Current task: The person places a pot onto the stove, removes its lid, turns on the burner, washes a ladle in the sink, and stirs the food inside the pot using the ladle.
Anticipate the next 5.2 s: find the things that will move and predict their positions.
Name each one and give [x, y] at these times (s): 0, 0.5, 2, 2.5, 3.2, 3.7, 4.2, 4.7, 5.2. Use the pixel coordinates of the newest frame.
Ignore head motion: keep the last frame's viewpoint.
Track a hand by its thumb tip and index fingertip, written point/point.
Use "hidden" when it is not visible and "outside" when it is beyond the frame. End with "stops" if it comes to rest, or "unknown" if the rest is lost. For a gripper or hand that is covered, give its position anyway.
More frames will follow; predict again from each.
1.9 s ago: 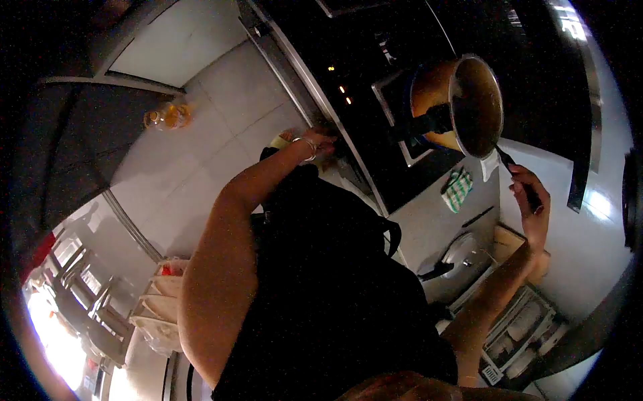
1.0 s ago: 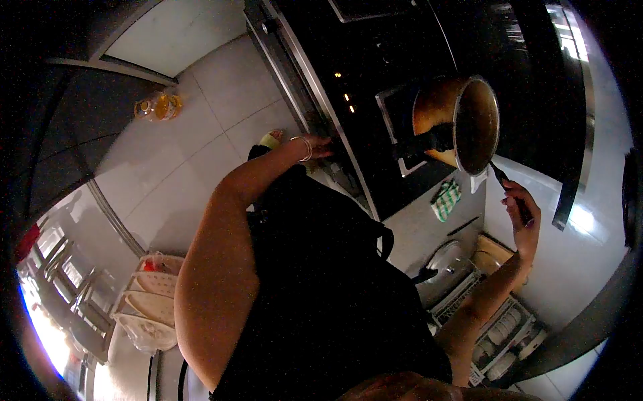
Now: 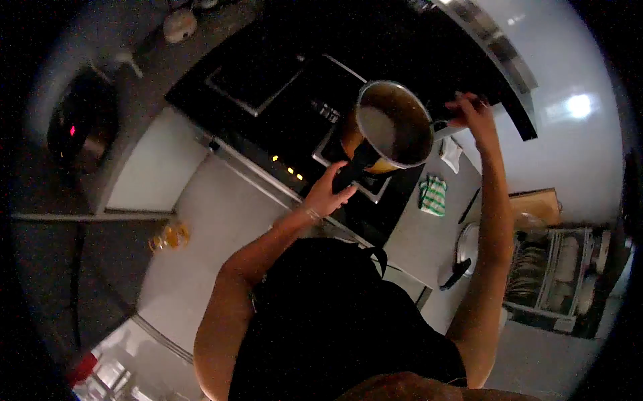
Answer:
metal ladle with dark red handle: [436, 123] [453, 139] [448, 126] [463, 139] [453, 126] [463, 136] [445, 134] [451, 134] [462, 147]
left hand: [353, 186]/[347, 166] [349, 183]/[344, 164] [344, 172]/[342, 160] stops
right hand: [458, 94]/[454, 96] [468, 141]/[466, 150] [468, 94]/[457, 111] [475, 104]/[470, 123] [460, 95]/[457, 113] [464, 117]/[464, 127] [439, 137]/[436, 132] [452, 140]/[449, 135] [472, 161]/[473, 162]

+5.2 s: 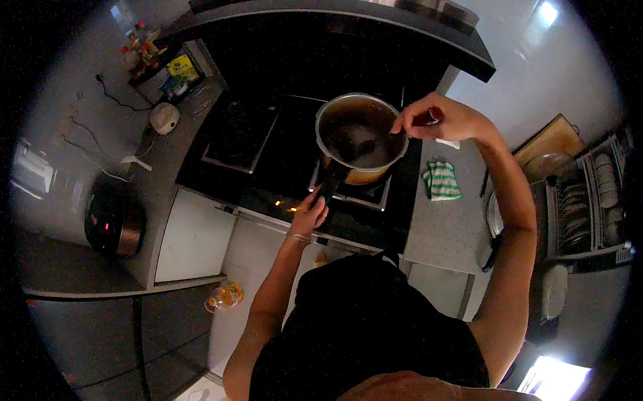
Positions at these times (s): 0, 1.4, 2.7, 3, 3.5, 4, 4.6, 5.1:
metal ladle with dark red handle: [394, 129] [399, 121] [378, 109] [391, 111] [372, 155] [366, 183] [376, 179] [376, 179]
left hand: [324, 198]/[324, 191] [323, 199]/[324, 187] [322, 196]/[324, 189] [322, 196]/[322, 187] [323, 194]/[325, 185] [289, 261]/[292, 252] [293, 342]/[295, 339] [283, 357]/[283, 353]
right hand: [412, 136]/[413, 137] [403, 108]/[409, 112] [379, 75]/[380, 91] [391, 88]/[392, 98] [379, 157]/[371, 155] [366, 199]/[352, 192] [367, 213]/[371, 192] [396, 208]/[399, 193]

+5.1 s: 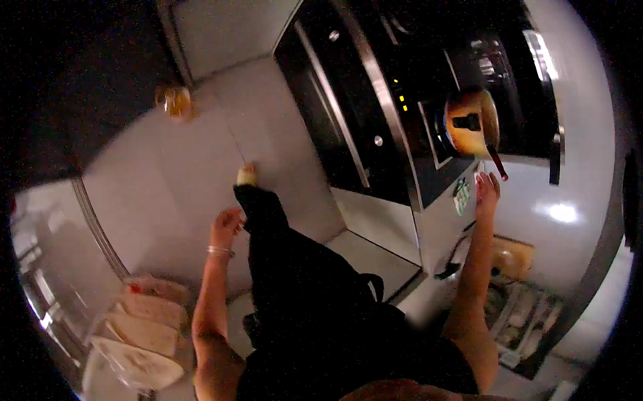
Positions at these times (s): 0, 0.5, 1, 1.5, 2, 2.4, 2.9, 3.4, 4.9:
metal ladle with dark red handle: [490, 149] [490, 149] [494, 144] [499, 147] [507, 151] [511, 157] [506, 144] [512, 148] [504, 144]
left hand: [236, 216]/[240, 210] [334, 152]/[335, 150] [454, 119]/[445, 125] [462, 116]/[453, 122] [464, 118]/[458, 123] stops
right hand: [486, 177]/[488, 172] [506, 187]/[503, 180] [505, 173]/[512, 160] [515, 166]/[515, 151] [524, 174]/[523, 159] [531, 178]/[528, 166] [522, 166]/[521, 160] [527, 161]/[527, 164] [520, 165]/[519, 150]

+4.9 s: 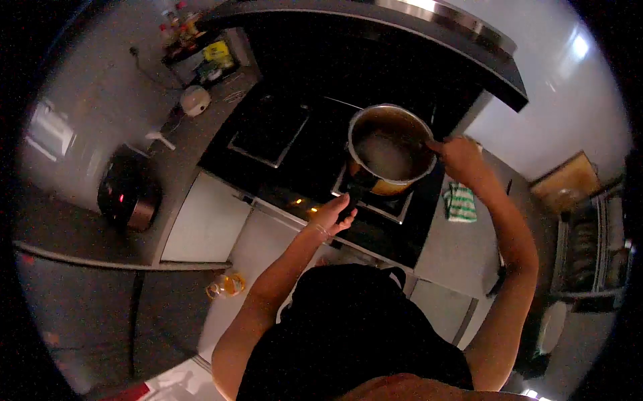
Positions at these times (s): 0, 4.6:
right hand: [450, 158]/[433, 144] [458, 137]/[452, 129]

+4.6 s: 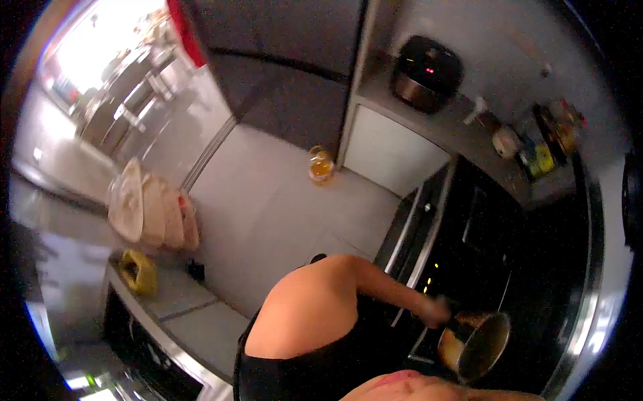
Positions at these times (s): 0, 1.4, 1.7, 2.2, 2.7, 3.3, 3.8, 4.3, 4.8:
metal ladle with dark red handle: hidden [489, 374] [479, 393] [479, 387] [489, 379] [494, 375] [501, 381] stops
left hand: [444, 323]/[441, 322] [450, 331]/[455, 322] [451, 331]/[456, 321] [449, 330]/[454, 321] stops
right hand: [490, 400]/[495, 394] [475, 389]/[481, 384] outside outside/[474, 399] [480, 390]/[485, 387] [487, 386]/[491, 382] [516, 375]/[506, 386] [535, 367]/[512, 378] [533, 392]/[511, 391]

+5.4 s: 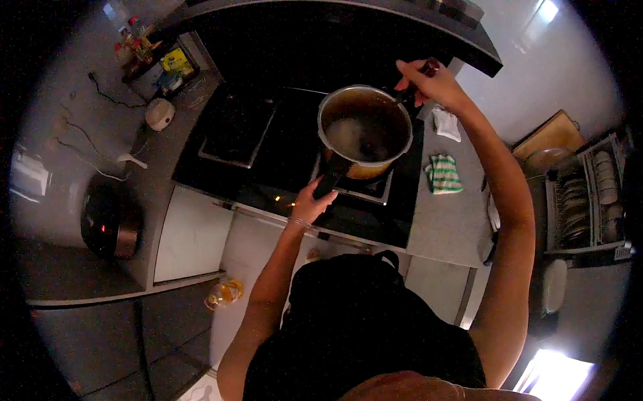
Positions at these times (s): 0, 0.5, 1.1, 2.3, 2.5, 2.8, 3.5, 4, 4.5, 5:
metal ladle with dark red handle: [396, 102] [380, 139] [381, 135] [377, 152] [372, 147] [387, 125] [387, 112] [409, 112] [407, 106] [397, 98]
right hand: [399, 62]/[403, 86] [385, 155]/[383, 156] [388, 147]/[384, 142] [385, 151]/[384, 147] [378, 145]/[382, 142] [390, 83]/[398, 96] [392, 53]/[398, 88] [398, 61]/[408, 90] [389, 67]/[402, 88] [391, 86]/[395, 92]

